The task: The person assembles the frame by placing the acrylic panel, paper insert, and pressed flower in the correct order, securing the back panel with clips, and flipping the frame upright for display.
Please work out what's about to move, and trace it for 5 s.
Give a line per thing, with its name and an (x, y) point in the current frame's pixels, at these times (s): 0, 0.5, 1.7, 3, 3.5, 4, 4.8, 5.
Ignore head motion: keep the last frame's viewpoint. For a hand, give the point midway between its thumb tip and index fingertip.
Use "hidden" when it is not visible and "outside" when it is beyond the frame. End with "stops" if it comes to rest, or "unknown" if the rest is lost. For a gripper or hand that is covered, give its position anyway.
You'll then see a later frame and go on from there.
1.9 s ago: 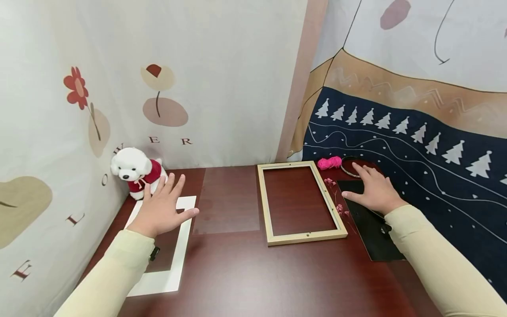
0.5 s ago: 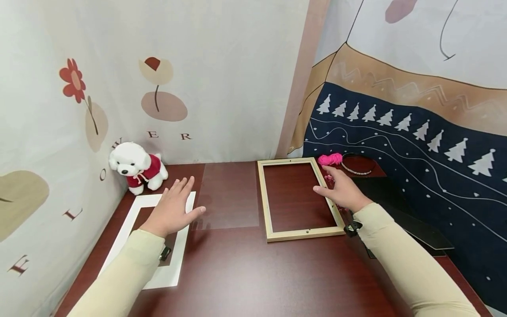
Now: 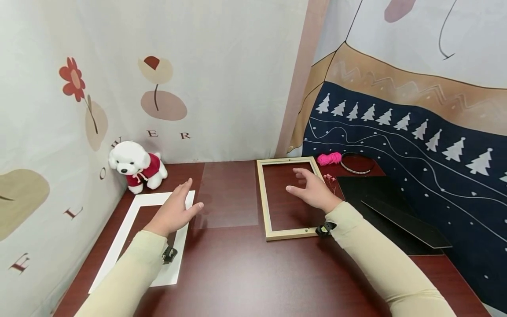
left hand: (189, 192) (185, 195) (188, 203) (184, 201) stops
right hand: (284, 178) (261, 182) (238, 188) (237, 189) (235, 191) stops

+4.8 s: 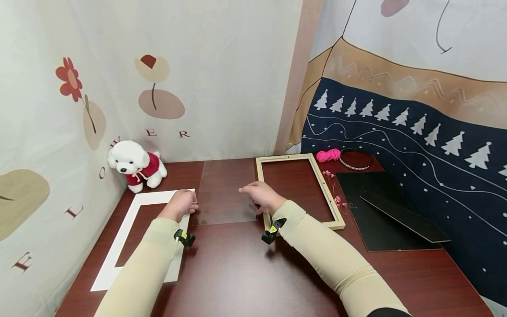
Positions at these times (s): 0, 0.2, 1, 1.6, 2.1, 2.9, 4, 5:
clear acrylic panel: (227, 191) (227, 192) (227, 191) (227, 189) (222, 187) (247, 190) (295, 190) (294, 190)
left hand: (186, 196) (186, 197) (183, 196) (190, 195) (182, 196) (210, 202) (259, 200) (261, 202)
right hand: (233, 191) (233, 192) (234, 191) (235, 190) (245, 188) (276, 191) (320, 194) (320, 194)

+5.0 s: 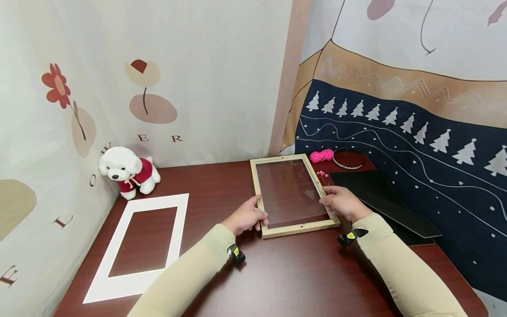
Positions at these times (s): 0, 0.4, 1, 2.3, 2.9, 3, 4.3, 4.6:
clear acrylic panel: (289, 191) (289, 192) (289, 192) (271, 195) (262, 194) stops
light wooden picture frame: (291, 194) (291, 194) (290, 194) (272, 195) (263, 196) stops
left hand: (256, 204) (256, 205) (252, 204) (230, 211) (220, 210) (219, 210) (130, 216) (110, 223)
right hand: (315, 194) (316, 195) (318, 192) (298, 202) (288, 201) (288, 200) (287, 207) (287, 208)

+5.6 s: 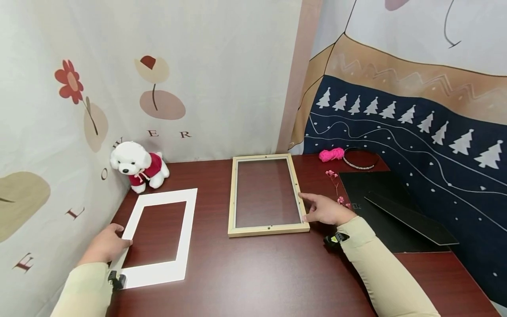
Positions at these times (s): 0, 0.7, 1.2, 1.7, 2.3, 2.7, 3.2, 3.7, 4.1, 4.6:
white paper mat insert: (156, 233) (155, 234) (158, 233) (162, 226) (188, 207) (222, 196) (252, 189) (257, 186) (264, 185) (265, 188)
left hand: (117, 238) (115, 242) (114, 232) (114, 218) (144, 201) (180, 188) (210, 185) (217, 189) (226, 197) (227, 199)
right hand: (293, 207) (293, 207) (294, 207) (294, 207) (293, 204) (281, 194) (276, 190) (282, 189) (288, 187) (290, 193)

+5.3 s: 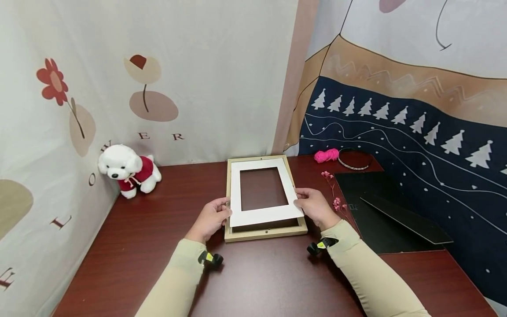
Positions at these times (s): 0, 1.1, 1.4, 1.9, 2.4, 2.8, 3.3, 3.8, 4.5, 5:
left hand: (224, 205) (220, 205) (221, 205) (220, 207) (220, 214) (221, 224) stops
right hand: (288, 196) (287, 201) (286, 201) (290, 198) (302, 188) (327, 183) (328, 186) stops

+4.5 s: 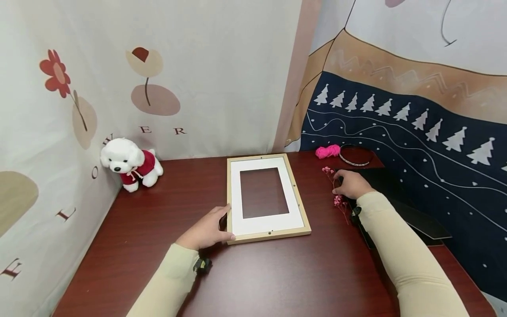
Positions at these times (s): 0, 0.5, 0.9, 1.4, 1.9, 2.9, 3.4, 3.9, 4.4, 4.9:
pink dried flower sprig: (330, 175) (330, 175) (329, 176) (329, 175) (323, 171) (274, 182) stops
right hand: (328, 185) (329, 186) (329, 186) (328, 186) (320, 180) (271, 188) (272, 189) (299, 186) (334, 198) (341, 218)

